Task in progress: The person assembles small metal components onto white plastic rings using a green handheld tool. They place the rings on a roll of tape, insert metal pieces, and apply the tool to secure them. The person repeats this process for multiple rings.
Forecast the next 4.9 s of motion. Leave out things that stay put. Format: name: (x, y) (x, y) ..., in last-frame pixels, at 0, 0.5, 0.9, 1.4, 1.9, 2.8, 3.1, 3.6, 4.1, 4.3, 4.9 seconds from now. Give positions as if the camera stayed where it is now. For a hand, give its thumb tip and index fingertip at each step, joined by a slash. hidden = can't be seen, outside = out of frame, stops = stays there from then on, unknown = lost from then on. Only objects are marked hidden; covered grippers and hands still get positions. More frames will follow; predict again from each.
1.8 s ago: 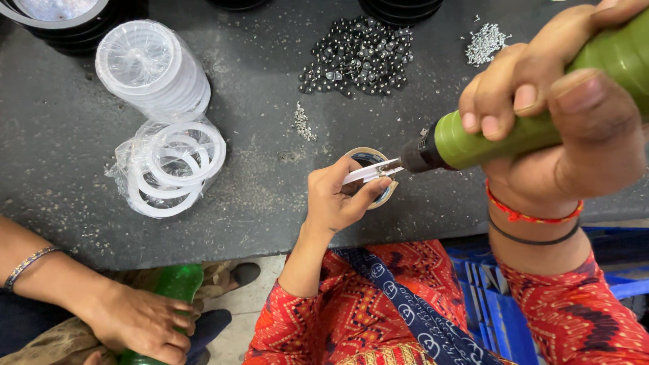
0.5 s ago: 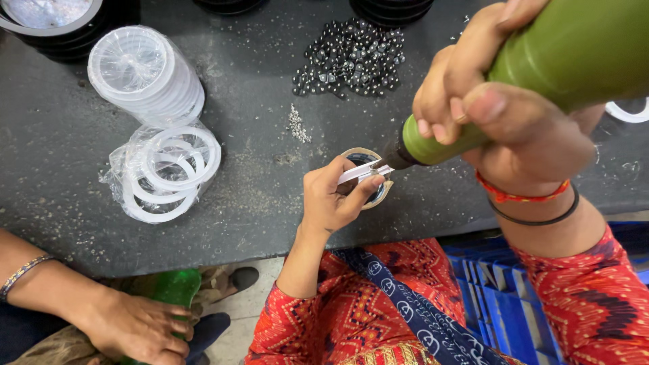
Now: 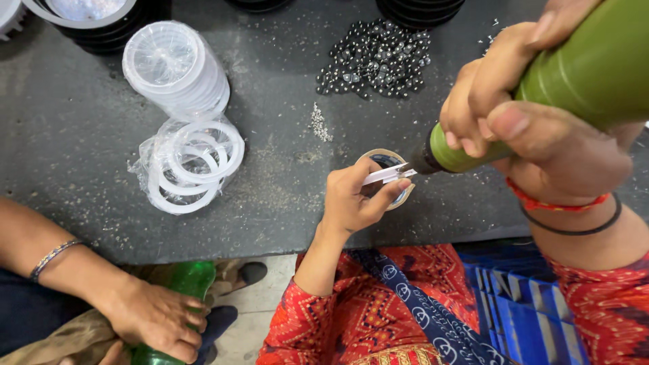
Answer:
green electric screwdriver: (558, 81) (553, 74) (559, 74) (568, 74) (567, 78) outside outside (604, 50) (564, 92) (559, 95) (567, 73)
white plastic ring: (387, 174) (390, 173) (390, 175) (393, 175) (395, 178) (406, 175) (405, 174) (404, 171) (399, 175) stops
left hand: (404, 181)/(383, 181) (405, 180)/(383, 179) (406, 182)/(382, 181) (411, 183)/(396, 153) (408, 183)/(403, 159) (413, 183)/(406, 164) (408, 181)/(404, 163) stops
right hand: (510, 112)/(540, 33) (530, 90)/(537, 27) (532, 96)/(545, 36) (521, 100)/(546, 40) (519, 100)/(536, 39) outside outside (557, 64)/(572, 37) (596, 117)/(551, 68) (559, 116)/(538, 82) (467, 109)/(510, 69)

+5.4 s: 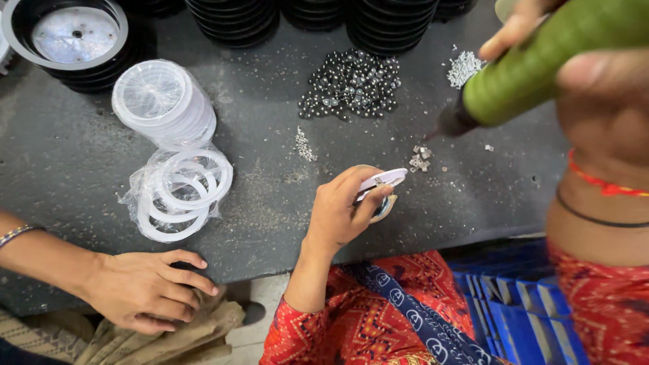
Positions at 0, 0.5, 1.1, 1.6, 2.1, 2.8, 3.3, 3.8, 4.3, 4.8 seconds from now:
green electric screwdriver: (532, 71) (611, 77) (524, 89) (517, 100) (505, 98) (487, 97) (460, 81) (570, 70) stops
white plastic ring: (381, 181) (384, 181) (383, 182) (376, 185) (375, 186) (375, 187) (379, 181) (385, 195) (399, 178) (387, 193)
left hand: (386, 188)/(380, 175) (387, 188)/(382, 172) (387, 188)/(382, 173) (384, 190)/(381, 176) (385, 190)/(380, 174) (388, 192)/(374, 182) (393, 198)/(373, 168) (373, 206)/(363, 194) (356, 214)/(375, 185) (365, 218)/(351, 185)
right hand: (485, 78)/(504, 32) (502, 94)/(522, 55) (504, 100)/(520, 66) (484, 111)/(486, 90) (470, 111)/(472, 83) (415, 120)/(445, 92) (423, 98)/(440, 59) (496, 173)/(482, 125) (432, 193)/(422, 181) (415, 202)/(410, 195)

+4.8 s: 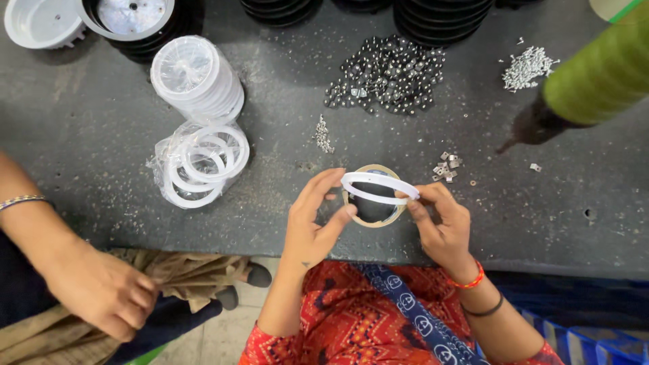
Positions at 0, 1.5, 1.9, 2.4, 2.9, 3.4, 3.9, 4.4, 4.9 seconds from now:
left hand: (351, 210)/(341, 174) (342, 192)/(343, 180) (343, 190)/(343, 176) (346, 190)/(341, 174) (352, 191)/(344, 176) stops
right hand: (411, 202)/(406, 193) (405, 197)/(405, 184) (403, 195)/(408, 180) (480, 153)/(477, 145) (455, 160)/(457, 155) (472, 172)/(476, 168) (445, 198)/(447, 190) (444, 200)/(446, 192) (443, 207)/(443, 203)

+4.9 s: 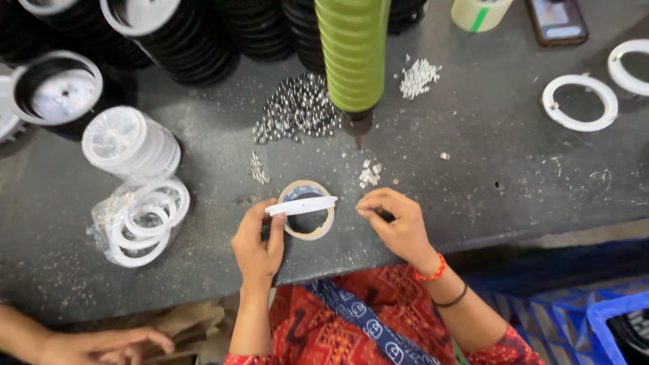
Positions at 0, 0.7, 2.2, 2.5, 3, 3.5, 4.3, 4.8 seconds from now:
small metal clip: hidden (350, 214) (315, 266) (307, 263) (305, 274) (319, 273) (291, 272) (279, 272)
left hand: (280, 213)/(273, 203) (277, 211)/(271, 204) (303, 267)/(297, 246) (304, 270)/(302, 254) (306, 283)/(312, 274) (316, 282)/(320, 273) (290, 266)/(294, 259) (275, 275)/(275, 266)
right hand: (364, 211)/(362, 206) (355, 216)/(353, 210) (326, 268)/(333, 263) (317, 263)/(315, 263) (304, 273)/(302, 268) (310, 274)/(317, 270) (303, 271)/(295, 250) (305, 264)/(302, 242)

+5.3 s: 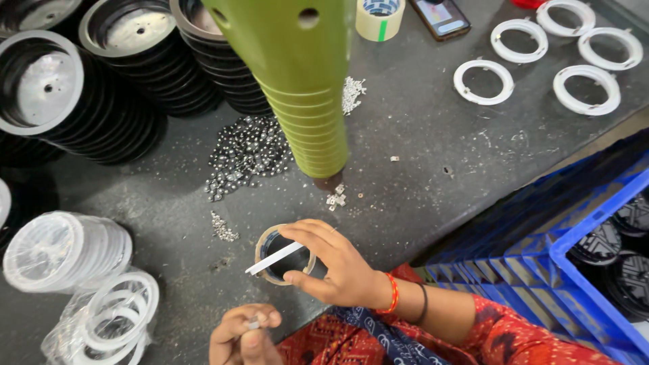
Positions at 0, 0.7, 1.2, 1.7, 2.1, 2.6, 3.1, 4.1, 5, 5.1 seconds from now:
small metal clip: (253, 324) (265, 306) (282, 267) (282, 265) (284, 264) (285, 263) (284, 262) (283, 263) (288, 256) (287, 256)
left hand: (252, 332)/(249, 325) (262, 323)/(263, 315) (279, 280)/(286, 278) (278, 275)/(283, 267) (281, 272)/(284, 263) (283, 273)/(285, 264) (281, 273)/(286, 263) (282, 272)/(285, 264) (287, 268)/(289, 255) (285, 267)/(288, 256)
right hand: (292, 278)/(286, 232) (301, 258)/(296, 245) (300, 260)/(294, 251) (299, 263)/(292, 254) (299, 264)/(292, 254) (305, 228)/(295, 222) (230, 228)/(224, 225) (293, 217)/(292, 210) (315, 255)/(306, 248) (307, 254)/(297, 247)

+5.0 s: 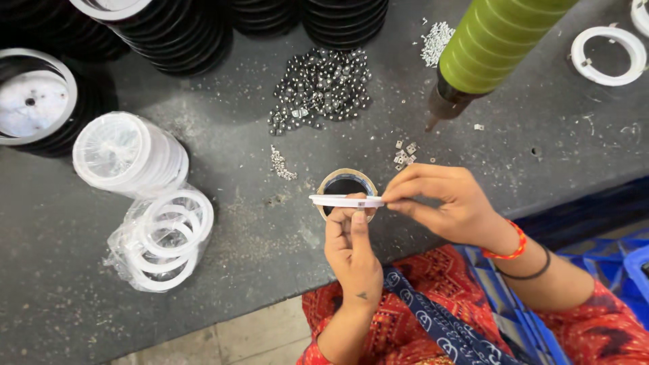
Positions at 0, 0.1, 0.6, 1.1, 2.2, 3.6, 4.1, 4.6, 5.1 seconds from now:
white plastic ring: (347, 201) (343, 201) (336, 200) (336, 198) (336, 195) (338, 201) (339, 196) stops
small metal clip: (361, 205) (359, 204) hidden hidden hidden hidden (358, 197) (354, 194) hidden
left hand: (358, 216)/(361, 204) (356, 215)/(359, 205) (356, 212)/(358, 204) (357, 210)/(360, 203) (357, 206)/(360, 203) (357, 211)/(361, 203) (354, 206)/(358, 203) stops
right hand: (397, 209)/(390, 199) (390, 206)/(382, 197) (371, 209)/(361, 197) (368, 206)/(354, 197) (364, 199)/(361, 192) (365, 198)/(359, 195) (368, 194)/(364, 188) (361, 192)/(358, 186) (361, 190)/(360, 184)

